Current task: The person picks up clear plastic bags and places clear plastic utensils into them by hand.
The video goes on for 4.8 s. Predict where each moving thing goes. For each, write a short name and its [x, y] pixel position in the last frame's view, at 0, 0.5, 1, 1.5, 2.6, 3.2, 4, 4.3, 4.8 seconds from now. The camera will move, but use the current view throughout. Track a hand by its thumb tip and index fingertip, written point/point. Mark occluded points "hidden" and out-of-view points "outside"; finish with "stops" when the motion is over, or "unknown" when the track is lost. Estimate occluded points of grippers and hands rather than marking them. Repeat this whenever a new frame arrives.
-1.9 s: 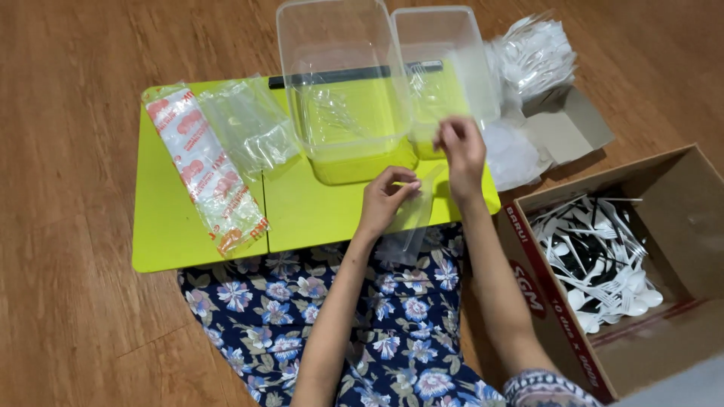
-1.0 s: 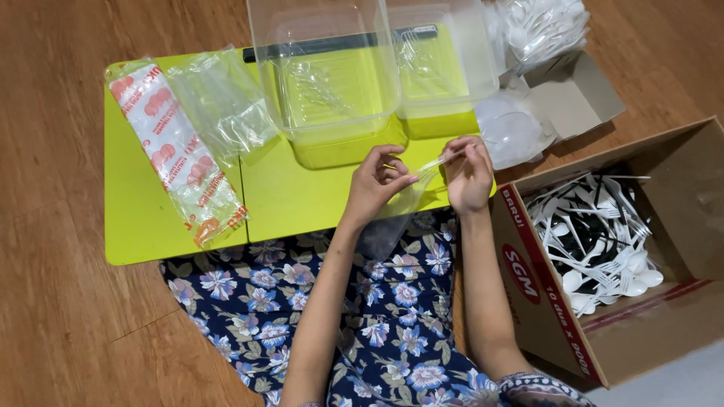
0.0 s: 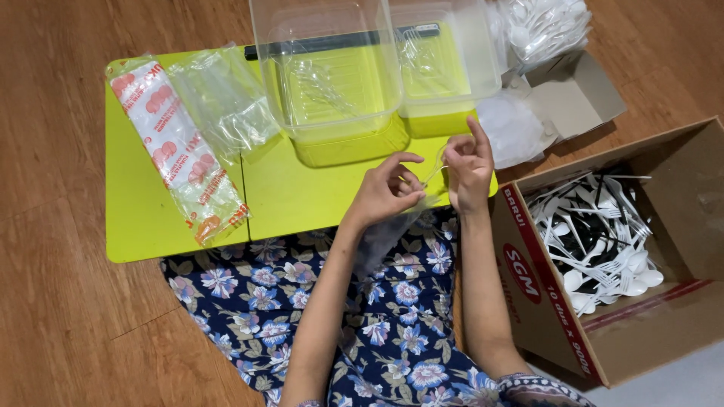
clear plastic bag: [387, 233] [396, 221] [399, 220] [406, 210] [218, 191] [213, 109] [222, 106] [212, 113] hidden
clear plastic spoon: [430, 176] [407, 194] [404, 206] [406, 210] [219, 191] [213, 109] hidden hidden hidden
left hand: [422, 197]/[422, 160] [414, 180]/[401, 140] [400, 160]/[391, 141] [409, 170]/[392, 137] [185, 147]/[186, 146] [258, 135]/[256, 130] [279, 143]/[278, 139] [217, 168]/[199, 154] [213, 196]/[184, 180]
right hand: [449, 149]/[473, 117] [425, 160]/[433, 139] [412, 175]/[415, 140] [412, 183]/[417, 136] [294, 177]/[282, 160] [296, 177]/[287, 165] [293, 185]/[283, 175] [279, 213]/[276, 209] [231, 244]/[228, 228]

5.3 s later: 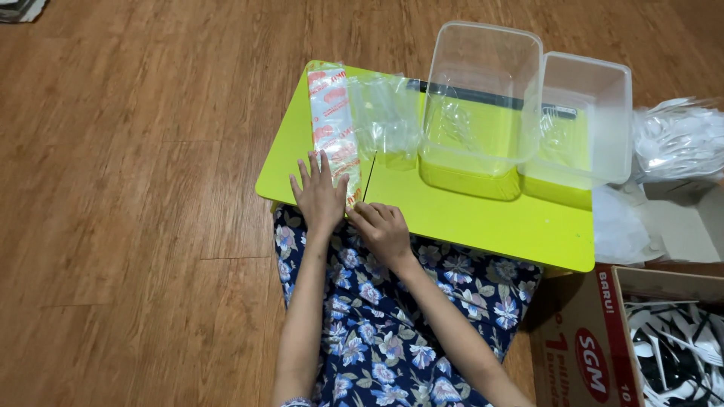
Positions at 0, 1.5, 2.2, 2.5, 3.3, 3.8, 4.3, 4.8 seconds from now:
left hand: [348, 174]/[325, 154] [331, 184]/[328, 186] [344, 217]/[349, 181] [342, 213]/[350, 183] [339, 208]/[336, 165] [337, 208]/[339, 165] [343, 212]/[341, 166] [341, 214]/[361, 174]
right hand: [350, 217]/[348, 211] [357, 226]/[342, 200] [348, 225]/[340, 201] [347, 220]/[340, 202] [352, 232]/[338, 195] [349, 225]/[340, 193] [355, 233]/[347, 208] [353, 241]/[347, 210]

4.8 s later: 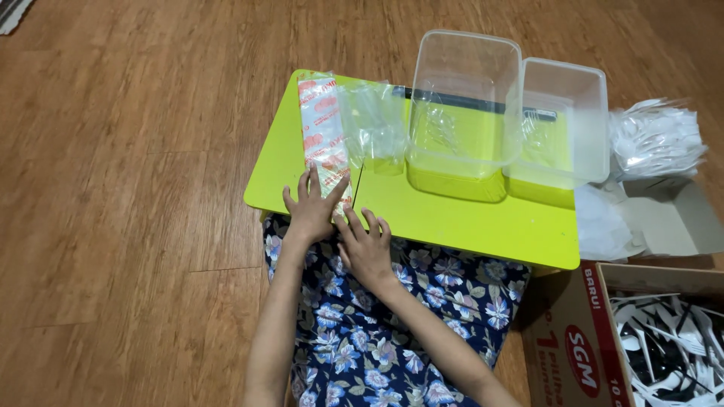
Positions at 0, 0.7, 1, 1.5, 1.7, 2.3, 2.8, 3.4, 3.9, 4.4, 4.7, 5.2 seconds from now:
clear plastic bag: hidden [434, 263] [449, 245] [443, 235] [447, 235] [467, 237] [466, 236] [452, 254] [447, 249] [445, 251] [449, 246] [445, 245]
clear plastic fork: hidden hidden hidden hidden hidden hidden hidden [514, 203] [504, 210] [485, 219] [466, 228] [449, 240]
left hand: [329, 219]/[348, 179] [323, 224]/[347, 181] [358, 232]/[350, 161] [488, 201]/[483, 185] [484, 193]/[481, 188] [473, 184]/[471, 180] [479, 187]/[475, 182] [481, 212]/[487, 204] [484, 215]/[490, 203] [483, 221]/[493, 195] [479, 219]/[488, 188] [480, 216]/[487, 189]
right hand: [342, 245]/[335, 215] [486, 218]/[481, 227] [482, 201]/[466, 180] [474, 201]/[495, 172] [479, 196]/[502, 175] [574, 146]/[589, 128] [556, 144]/[567, 109] [539, 195]/[538, 195] [525, 192]/[522, 194] [516, 195]/[520, 194] [484, 208]/[497, 197] [498, 200]/[494, 194]

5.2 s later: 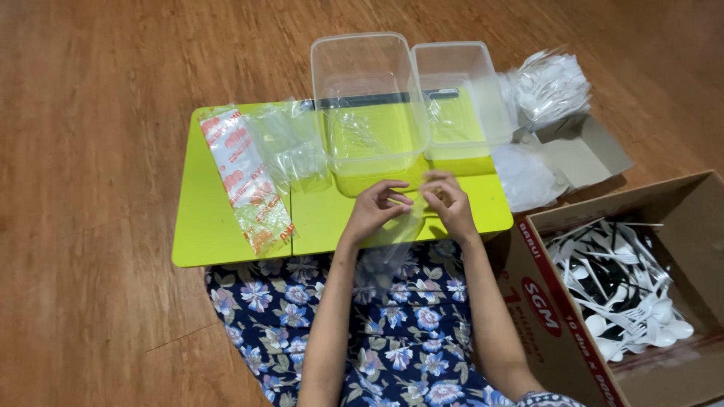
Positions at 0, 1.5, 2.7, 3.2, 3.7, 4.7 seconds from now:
clear plastic bag: [387, 249] [383, 260] [378, 258] [392, 251] [387, 252] [379, 225]
clear plastic fork: [389, 243] [383, 263] [376, 264] [390, 257] [385, 257] [381, 228]
clear plastic spoon: hidden [432, 187] [407, 211] [395, 232] [390, 240] [376, 223]
left hand: [411, 212]/[410, 183] [408, 216]/[403, 208] [402, 219]/[395, 178] [399, 212]/[390, 177] [397, 202]/[396, 190] [352, 185]/[333, 180]
right hand: [422, 192]/[418, 186] [451, 169]/[454, 167] [420, 187]/[424, 162] [399, 219]/[394, 194] [404, 203]/[405, 188] [391, 237]/[387, 210]

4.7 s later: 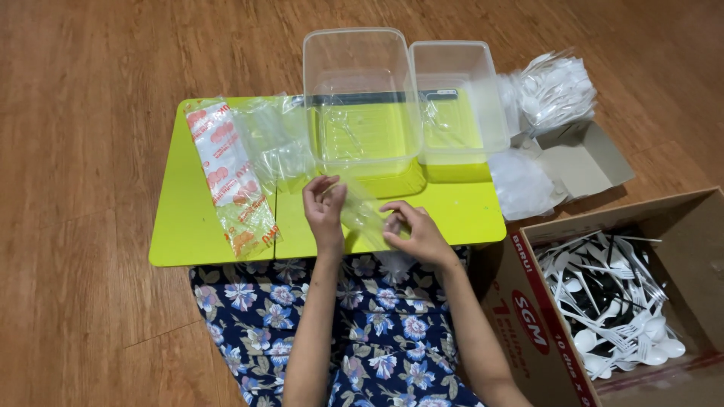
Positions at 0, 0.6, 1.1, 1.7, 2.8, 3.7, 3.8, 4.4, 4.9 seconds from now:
clear plastic bag: [371, 226] [365, 223] [368, 231] [370, 228] [373, 210] [371, 208] [372, 211] [293, 222] [226, 126]
clear plastic fork: [373, 230] [368, 225] [370, 232] [372, 229] [375, 212] [373, 210] [374, 212] [293, 225] [224, 131]
clear plastic spoon: [369, 224] [363, 221] [366, 229] [367, 225] [371, 208] [368, 208] [370, 210] [290, 221] [222, 126]
left hand: [345, 184]/[326, 178] [350, 208]/[343, 197] [341, 209]/[341, 204] [352, 195]/[351, 197] [335, 179]/[339, 183] [338, 191]/[338, 188] [335, 197]/[334, 192] [252, 186]/[254, 185] [191, 104]/[199, 102]
right hand: [384, 238]/[380, 211] [388, 238]/[380, 214] [385, 233]/[385, 235] [384, 241]/[377, 215] [404, 210]/[403, 213] [406, 203]/[406, 203] [404, 206]/[407, 202] [394, 211]/[396, 206] [300, 240]/[300, 237]

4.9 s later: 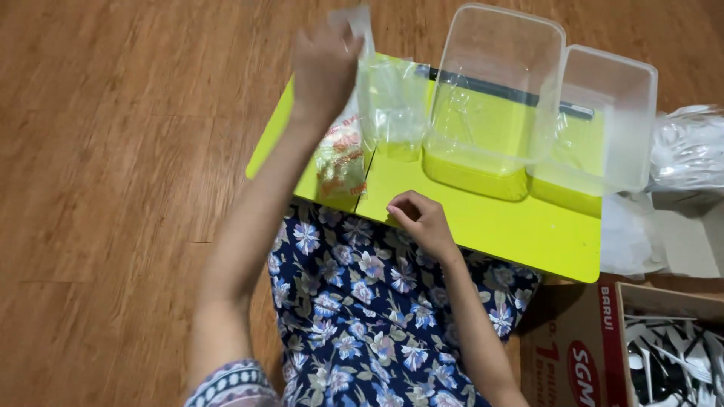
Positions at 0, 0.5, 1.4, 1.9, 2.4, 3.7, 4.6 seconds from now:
clear plastic bag: [358, 74] [366, 103] stops
left hand: [339, 41]/[347, 41] [372, 147]/[372, 120] [374, 166]/[377, 145] [370, 146]/[327, 99] [348, 126]/[307, 97] [348, 144]/[319, 107] [342, 151]/[326, 111]
right hand: [386, 208]/[386, 205] [364, 220]/[366, 199] [353, 218]/[341, 207] [355, 214]/[343, 200] [349, 216]/[341, 195] [352, 220]/[350, 197] [338, 226]/[342, 176]

